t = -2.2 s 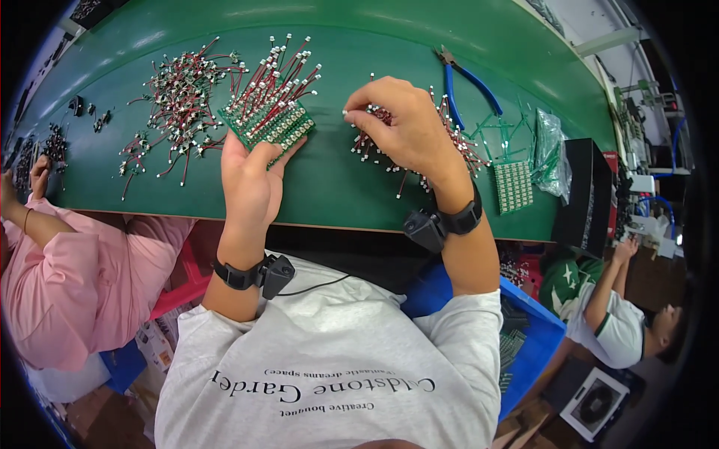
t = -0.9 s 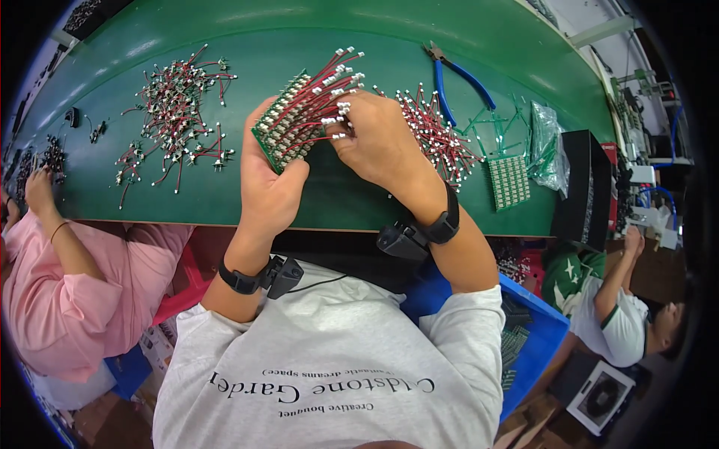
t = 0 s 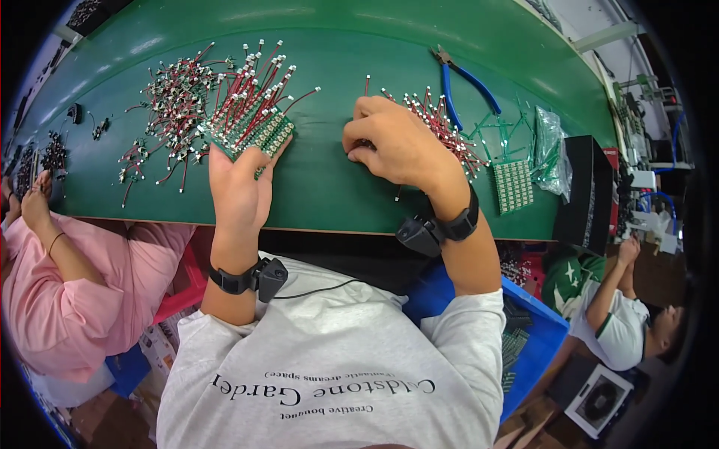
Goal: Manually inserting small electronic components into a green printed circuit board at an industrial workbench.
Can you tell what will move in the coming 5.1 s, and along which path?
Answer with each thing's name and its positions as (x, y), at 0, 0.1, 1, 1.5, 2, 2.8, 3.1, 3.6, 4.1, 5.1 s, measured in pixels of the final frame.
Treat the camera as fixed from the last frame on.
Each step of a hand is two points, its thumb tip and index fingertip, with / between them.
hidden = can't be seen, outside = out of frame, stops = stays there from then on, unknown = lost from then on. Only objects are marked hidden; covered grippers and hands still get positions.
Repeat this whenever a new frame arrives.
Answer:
green circuit board with red wires: (248, 131) (256, 130) (286, 124) (298, 125) (280, 130) (284, 125) (292, 126) (239, 129) (267, 131) (292, 128)
red wire with white connectors: (362, 144) (359, 140) (316, 125) (326, 138) hidden hidden hidden hidden hidden hidden
red wire with white connectors: hidden hidden hidden hidden hidden hidden hidden (341, 142) (330, 129) (322, 136)
left hand: (263, 155)/(247, 104) (266, 156)/(250, 106) (306, 154)/(285, 109) (313, 163)/(293, 104) (300, 159)/(281, 113) (303, 162)/(282, 102) (305, 165)/(289, 98) (257, 154)/(235, 108) (288, 154)/(269, 108) (307, 165)/(289, 108)
right hand: (357, 153)/(356, 147) (349, 147)/(347, 138) (331, 127)/(335, 114) (327, 137)/(340, 127) (328, 130)/(333, 119) (334, 131)/(331, 115) (339, 127)/(331, 106) (338, 146)/(342, 134) (325, 129)/(327, 122) (323, 142)/(327, 133)

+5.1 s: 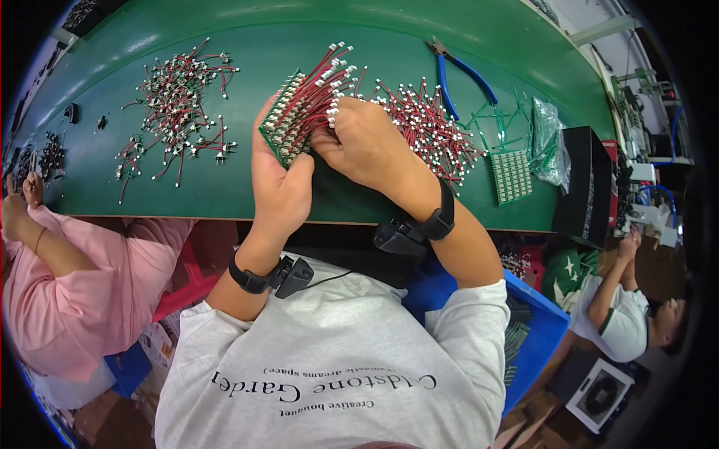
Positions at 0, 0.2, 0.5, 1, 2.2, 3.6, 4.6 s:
green circuit board with red wires: (288, 119) (283, 117) (288, 118) (241, 120) (274, 118) (246, 120) (277, 117)
red wire with white connectors: hidden hidden hidden (328, 136) (304, 118) hidden hidden
red wire with white connectors: hidden hidden hidden hidden hidden (333, 162) (313, 121)
left hand: (303, 156)/(285, 98) (301, 155)/(282, 97) (305, 153)/(291, 100) (266, 142)/(240, 100) (296, 146)/(277, 104) (273, 142)/(247, 98) (299, 150)/(274, 95)
right hand: (319, 133)/(323, 123) (324, 132)/(327, 117) (328, 122)/(323, 110) (325, 137)/(327, 125) (310, 124)/(312, 110) (335, 110)/(339, 91) (309, 131)/(310, 120)

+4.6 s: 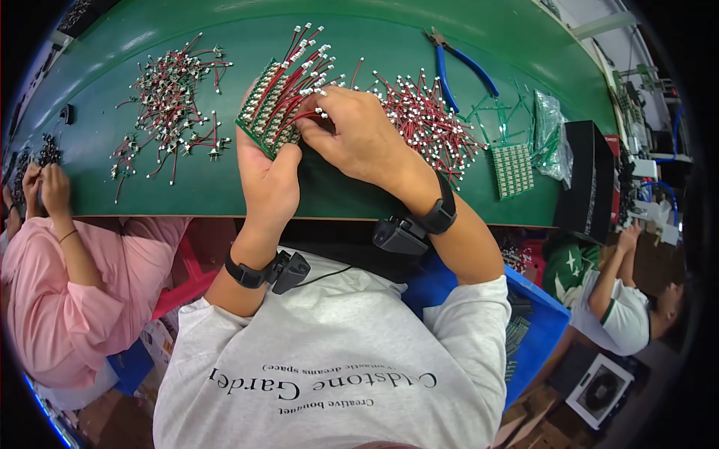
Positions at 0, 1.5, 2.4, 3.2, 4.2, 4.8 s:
green circuit board with red wires: (271, 111) (266, 109) (235, 115) (264, 106) (286, 104) (268, 105)
red wire with white connectors: hidden (355, 74) (353, 80) (332, 92) (310, 114) hidden
left hand: (294, 145)/(267, 88) (287, 148)/(269, 85) (252, 143)/(237, 100) (282, 133)/(271, 92) (301, 147)/(298, 101) (287, 145)/(278, 97)
right hand: (303, 125)/(305, 113) (306, 123)/(302, 112) (362, 87)/(353, 82) (331, 98)/(333, 97) (310, 127)/(308, 117) (326, 94)/(324, 77)

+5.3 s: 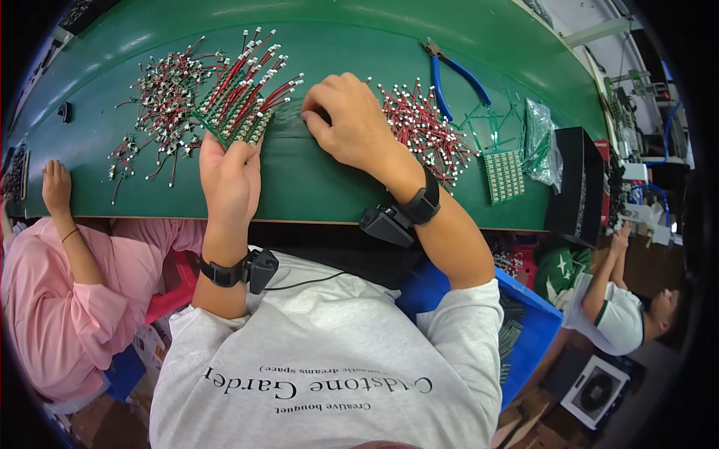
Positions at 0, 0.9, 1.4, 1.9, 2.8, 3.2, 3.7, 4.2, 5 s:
green circuit board with red wires: (233, 114) (265, 107) (277, 109) (279, 111) (247, 115) (260, 109) (264, 108) (271, 109) (278, 112)
red wire with white connectors: hidden hidden hidden hidden (310, 103) (301, 130) (299, 112) (302, 115) (309, 118)
left hand: (252, 142)/(238, 100) (283, 145)/(271, 102) (293, 151)/(284, 102) (297, 162)/(288, 99) (264, 148)/(247, 97) (276, 146)/(265, 100) (285, 151)/(268, 100) (289, 157)/(276, 102) (266, 138)/(284, 97)
right hand: (310, 111)/(315, 104) (297, 133)/(301, 120) (301, 139)/(300, 122) (303, 130)/(302, 122) (317, 110)/(316, 101) (299, 137)/(288, 123) (296, 135)/(301, 123) (298, 137)/(296, 123) (304, 139)/(305, 129)

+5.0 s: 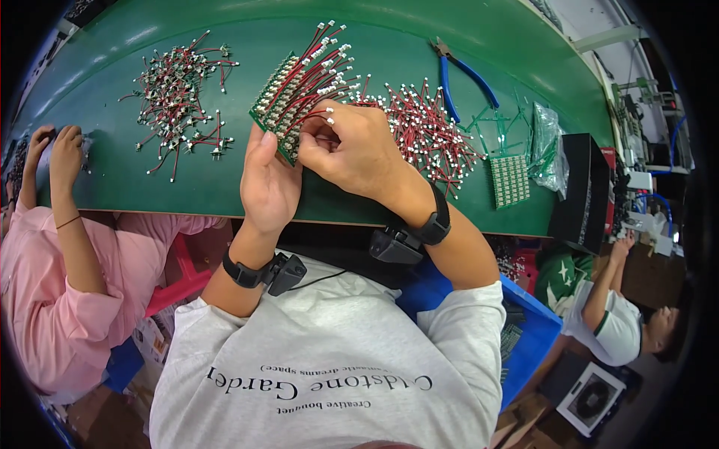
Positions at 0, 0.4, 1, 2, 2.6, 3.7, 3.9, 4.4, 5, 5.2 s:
green circuit board with red wires: (281, 109) (280, 109) (273, 109) (250, 130) (266, 115) (280, 115) (258, 120) (234, 127) (253, 122) (256, 119)
red wire with white connectors: hidden hidden hidden (337, 91) (307, 147) (301, 142) hidden hidden hidden hidden
red wire with white connectors: hidden hidden hidden (333, 167) (333, 167) (333, 167) (333, 167) (319, 155) (291, 154) (293, 153)
left hand: (268, 136)/(288, 94) (265, 129)/(286, 90) (231, 112)/(268, 84) (198, 117)/(246, 76) (234, 103)/(264, 64) (266, 115)/(272, 67) (226, 114)/(248, 67) (192, 124)/(222, 77) (223, 120)/(237, 75) (237, 122)/(240, 74)
right hand: (307, 136)/(308, 127) (309, 134)/(304, 122) (352, 82)/(356, 56) (347, 97)/(343, 86) (308, 149)/(308, 141) (305, 143)/(302, 134) (325, 114)/(321, 94) (323, 152)/(322, 145) (296, 155)/(292, 148) (291, 159)/(289, 149)

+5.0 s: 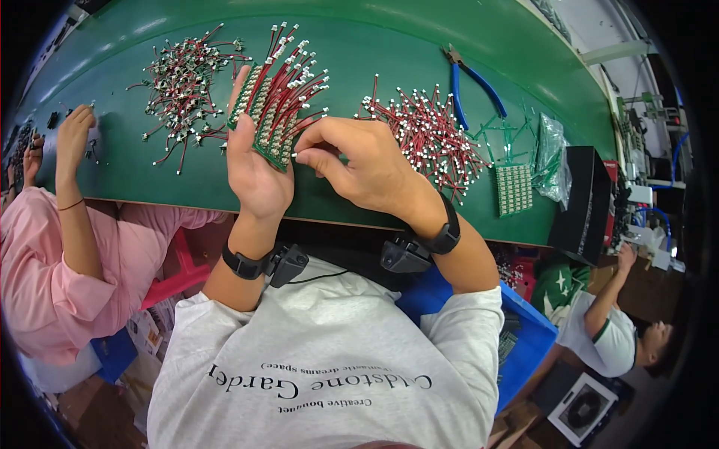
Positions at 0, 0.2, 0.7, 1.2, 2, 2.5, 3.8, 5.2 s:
green circuit board with red wires: (265, 119) (269, 117) (274, 117) (281, 118) (235, 132) (256, 133) (273, 136) (266, 137)
red wire with white connectors: hidden hidden hidden hidden (337, 123) (323, 126) (310, 167) (307, 179)
left hand: (236, 115)/(250, 71) (251, 119)/(254, 70) (267, 123)/(258, 68) (275, 124)/(268, 71) (182, 120)/(233, 78) (203, 119)/(255, 79) (234, 132)/(273, 81) (229, 142)/(267, 79)
right hand: (307, 155)/(303, 147) (302, 159)/(301, 149) (304, 162)/(307, 150) (306, 158)/(309, 152) (343, 149)/(336, 142) (325, 129)/(321, 120) (329, 142)/(333, 129) (331, 138)/(329, 130)

